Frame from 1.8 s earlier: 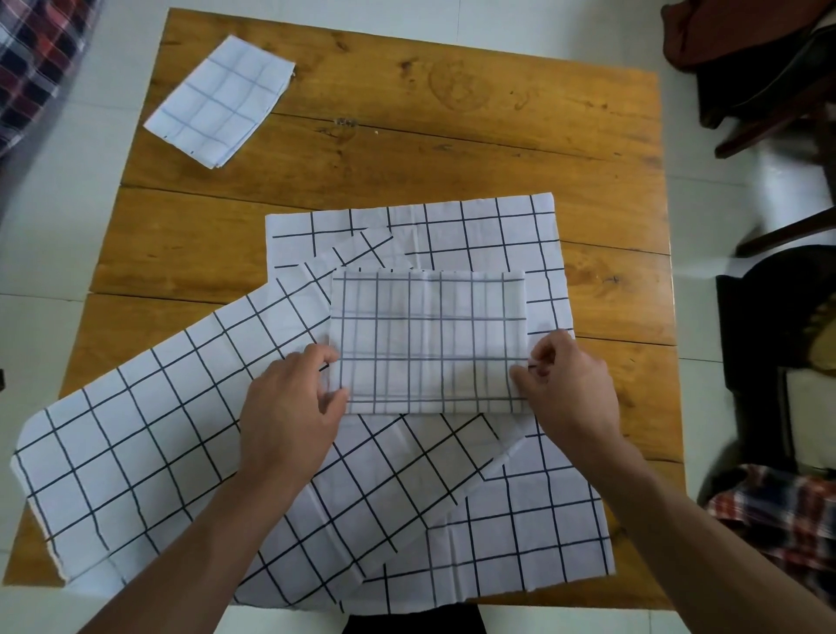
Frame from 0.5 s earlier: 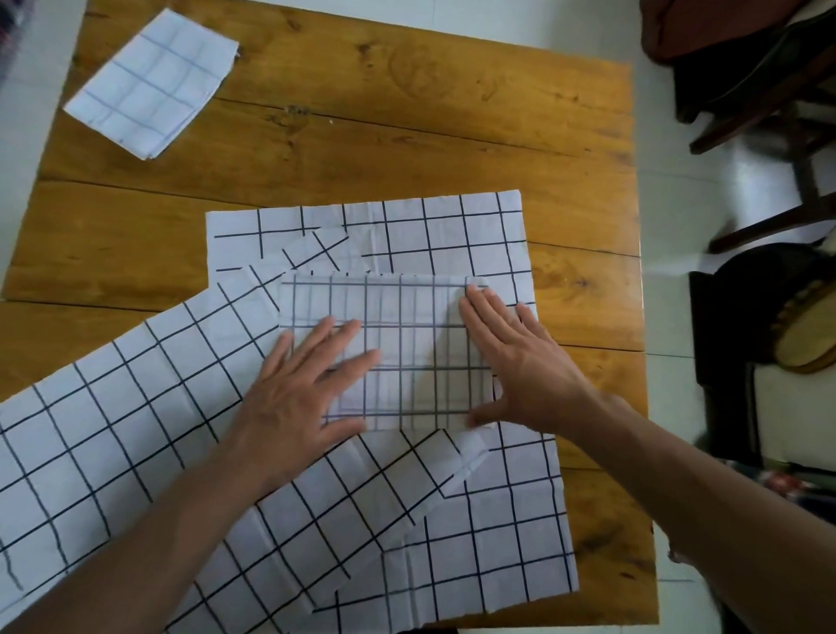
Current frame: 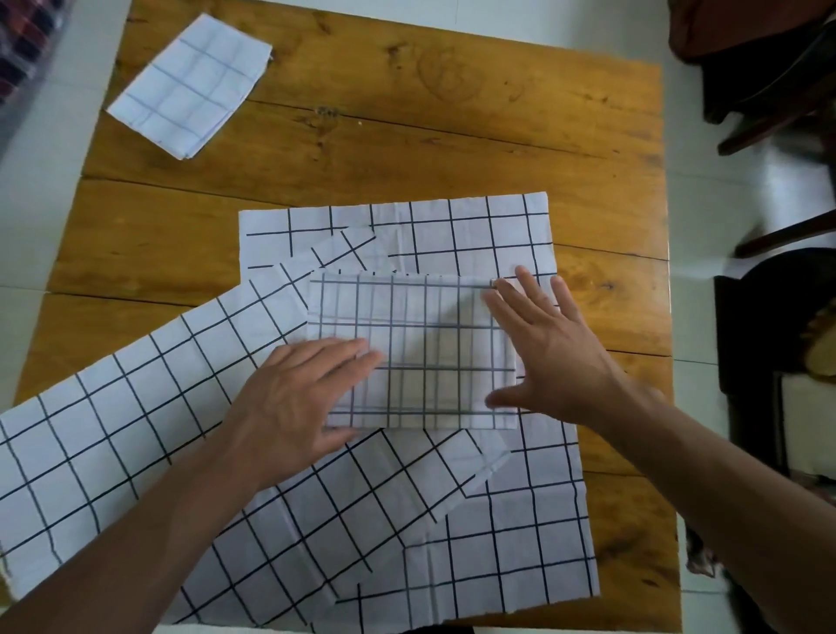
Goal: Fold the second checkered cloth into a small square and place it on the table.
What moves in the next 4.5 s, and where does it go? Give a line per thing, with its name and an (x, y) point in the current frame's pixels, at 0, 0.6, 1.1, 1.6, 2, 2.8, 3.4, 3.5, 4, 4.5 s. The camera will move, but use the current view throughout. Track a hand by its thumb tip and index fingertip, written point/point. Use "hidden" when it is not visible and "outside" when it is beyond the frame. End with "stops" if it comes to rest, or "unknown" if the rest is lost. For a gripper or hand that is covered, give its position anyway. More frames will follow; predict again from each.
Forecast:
small folded white checkered cloth: (411, 352) (408, 352) (362, 346) (412, 393) (443, 410) (437, 405) (436, 383) stops
left hand: (356, 438)/(372, 349) (313, 419)/(357, 366) (297, 395)/(298, 392) (361, 484)/(359, 444) (355, 500)/(356, 488) (381, 460)/(372, 447) (385, 415)/(351, 344) (384, 409)/(349, 342) (384, 395)/(356, 346) (388, 393)/(362, 358)
right hand: (478, 396)/(487, 282) (450, 415)/(463, 307) (406, 413)/(414, 348) (421, 463)/(415, 447) (504, 472)/(496, 446) (504, 453)/(499, 434) (510, 413)/(514, 427) (512, 410)/(514, 422) (512, 395)/(515, 410) (516, 380)/(520, 394)

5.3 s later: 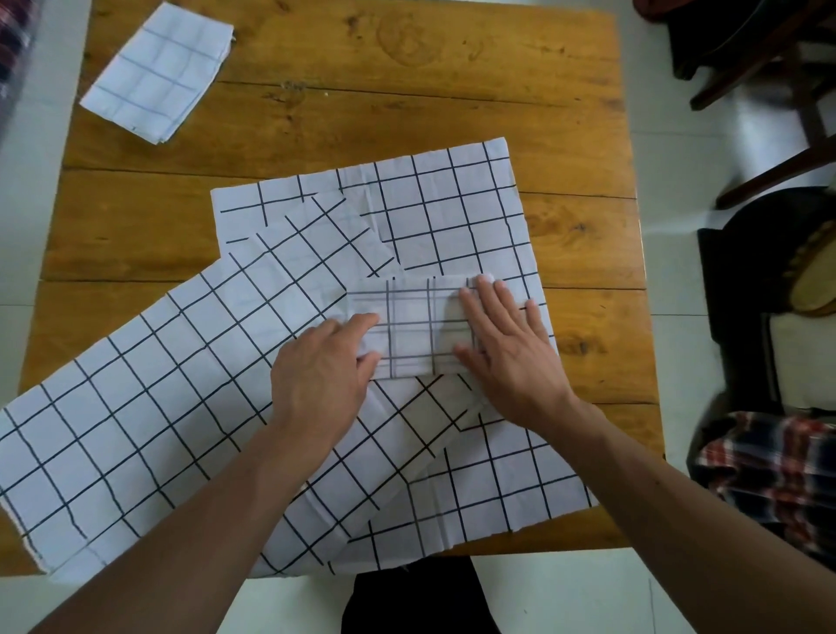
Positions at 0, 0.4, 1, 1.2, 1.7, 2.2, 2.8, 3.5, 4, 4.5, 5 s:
small folded white checkered cloth: (418, 327) (422, 325) (427, 325) (423, 325) (425, 324) (453, 337) hidden hidden hidden hidden hidden
left hand: (378, 348)/(371, 310) (458, 355)/(458, 292) (391, 374)/(385, 310) (384, 380)/(391, 335) (369, 390)/(391, 334) (401, 334)/(401, 328) unknown
right hand: (456, 340)/(467, 284) (449, 355)/(475, 275) (481, 352)/(481, 283) (490, 352)/(465, 316) (472, 378)/(474, 306) (497, 333)/(497, 328) unknown

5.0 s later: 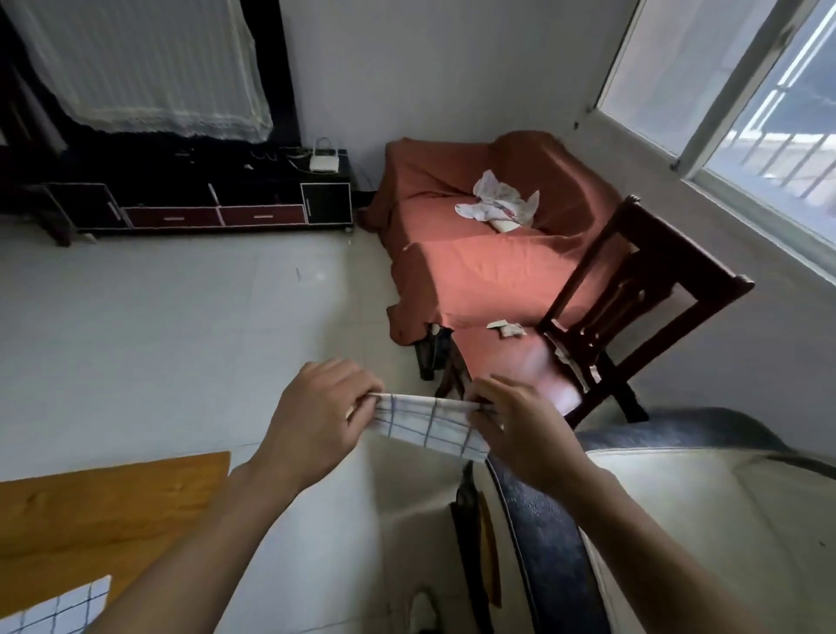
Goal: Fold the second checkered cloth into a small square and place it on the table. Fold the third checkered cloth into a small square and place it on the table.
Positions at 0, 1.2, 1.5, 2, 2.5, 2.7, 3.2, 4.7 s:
small folded white checkered cloth: (428, 424) (190, 279) (96, 283) outside outside outside outside outside
left hand: (370, 393)/(374, 399) (114, 245)/(113, 240) (21, 238)/(20, 232) outside outside outside outside (205, 385)/(221, 404)
right hand: (467, 414)/(469, 413) (183, 221)/(178, 220) (82, 214)/(82, 215) outside outside outside outside (123, 416)/(103, 451)

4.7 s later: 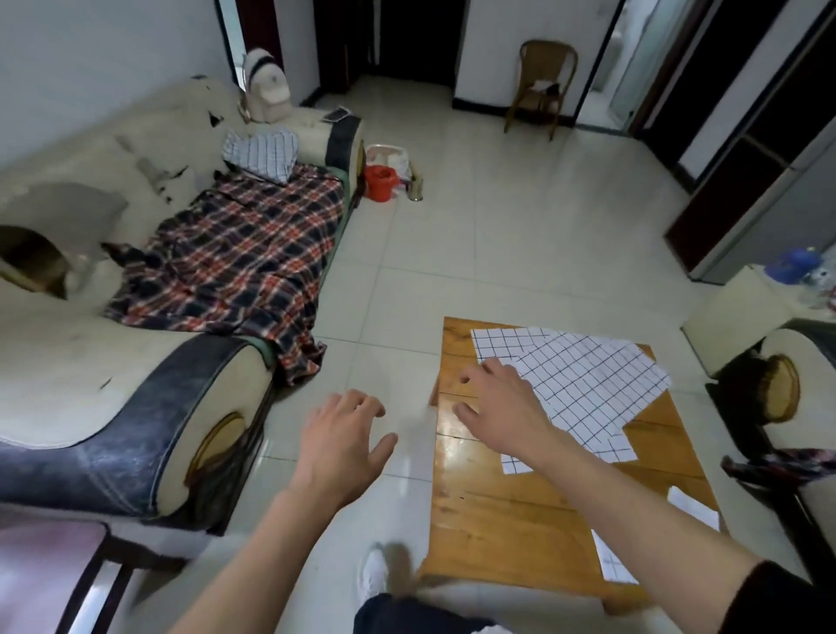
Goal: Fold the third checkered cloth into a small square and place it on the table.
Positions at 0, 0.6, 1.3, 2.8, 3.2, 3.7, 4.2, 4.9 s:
left hand: (394, 432)/(381, 413) (390, 253)/(386, 240) (407, 172)/(414, 165) (583, 185)/(595, 195) (622, 214)/(635, 221) (644, 252)/(654, 263) (639, 297)/(644, 308) (625, 342)/(626, 349)
right hand: (454, 399)/(461, 377) (426, 263)/(441, 247) (440, 179)/(454, 174) (581, 200)/(597, 211) (621, 237)/(634, 251) (617, 259)/(630, 276) (601, 291)/(605, 306) (595, 329)/(597, 345)

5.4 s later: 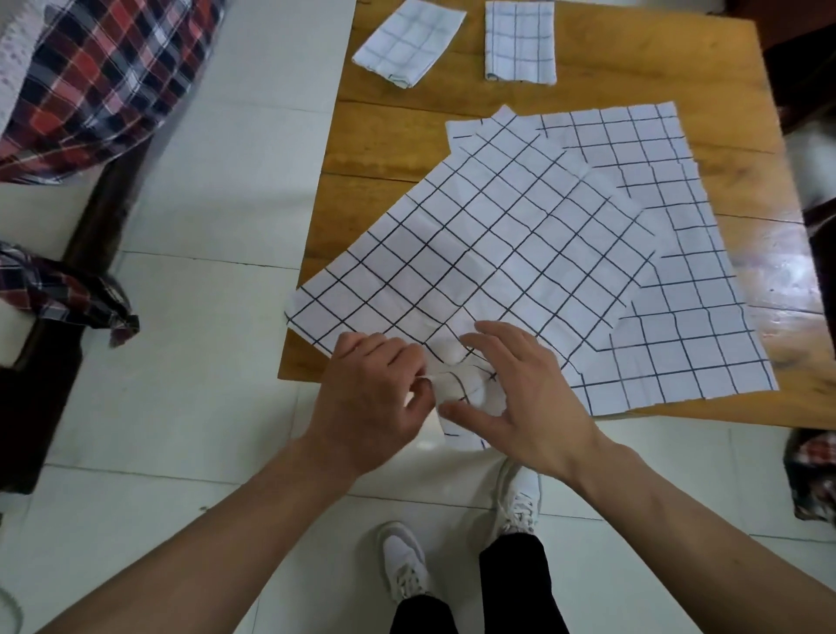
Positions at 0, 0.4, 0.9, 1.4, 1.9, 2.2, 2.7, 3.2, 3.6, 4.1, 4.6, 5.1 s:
large white checkered cloth: (477, 255) (551, 243) (560, 263) (584, 264) (605, 244) (586, 236) (557, 233) (552, 235) (553, 235) (553, 235) (552, 235) (553, 228)
left hand: (428, 378)/(417, 380) (579, 341)/(559, 353) (474, 379)/(476, 367) (503, 353)/(481, 355) (498, 231)/(510, 234) (492, 174)/(483, 180) (473, 150)/(470, 152) (467, 151)/(463, 149) (464, 157)/(461, 155) (464, 151)/(460, 149) (465, 149)/(458, 139) (471, 153)/(467, 152)
right hand: (440, 408)/(461, 338) (553, 384)/(576, 324) (658, 411)/(646, 369) (732, 376)/(712, 380) (770, 263)/(758, 262) (722, 202)/(731, 198) (671, 169)/(672, 162) (649, 175)/(653, 172) (650, 184)/(653, 181) (662, 174)/(663, 176) (662, 174)/(666, 167) (592, 218)/(598, 182)

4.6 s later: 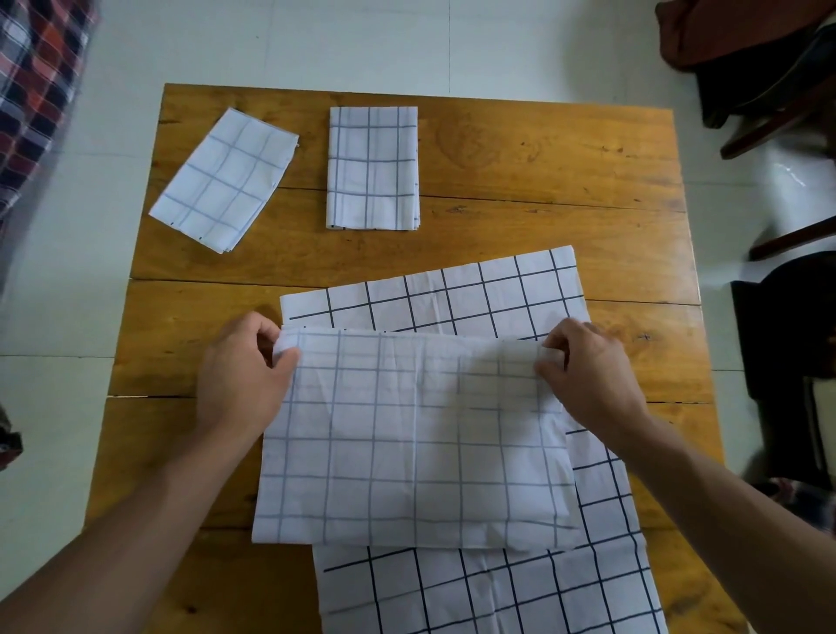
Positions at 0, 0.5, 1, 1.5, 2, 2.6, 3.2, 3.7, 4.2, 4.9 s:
large white checkered cloth: (417, 438) (415, 436) (414, 439) (415, 452) stops
left hand: (297, 344)/(282, 338) (301, 355)/(300, 346) (401, 491)/(401, 440) (419, 518)/(402, 438) (418, 520)/(401, 440) (423, 533)/(400, 440) (367, 521)/(352, 459) (373, 540)/(349, 462) (340, 541)/(329, 469) (265, 536)/(281, 472)
right hand: (546, 356)/(550, 350) (455, 435)/(466, 379) (461, 466)/(471, 376) (547, 549)/(578, 482) (559, 551)/(579, 488) (433, 533)/(442, 480) (463, 521)/(464, 470) (462, 534)/(464, 478) (548, 552)/(539, 486) (431, 536)/(433, 475)

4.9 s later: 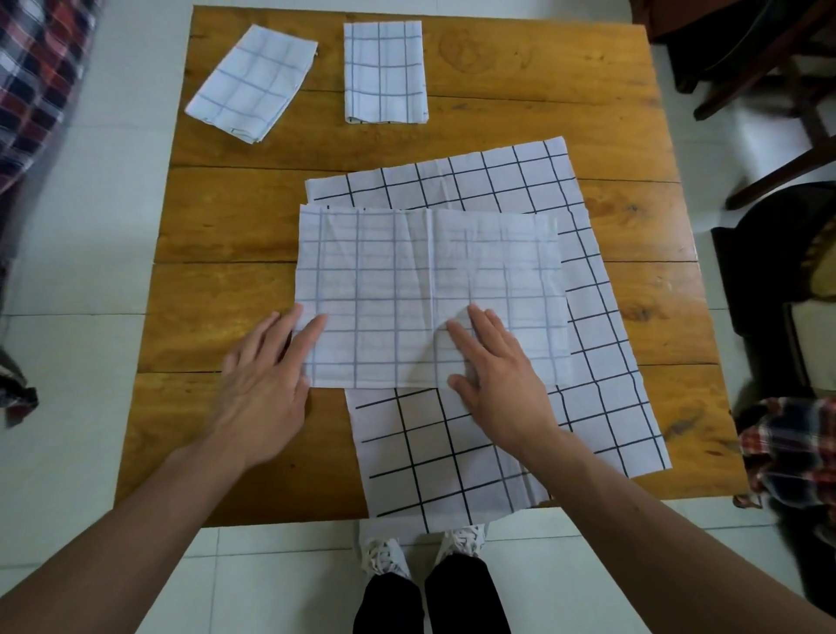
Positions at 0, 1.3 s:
large white checkered cloth: (432, 298) (450, 295)
left hand: (303, 376)/(317, 314) (434, 380)/(426, 348)
right hand: (452, 375)/(452, 320) (453, 380)/(446, 363)

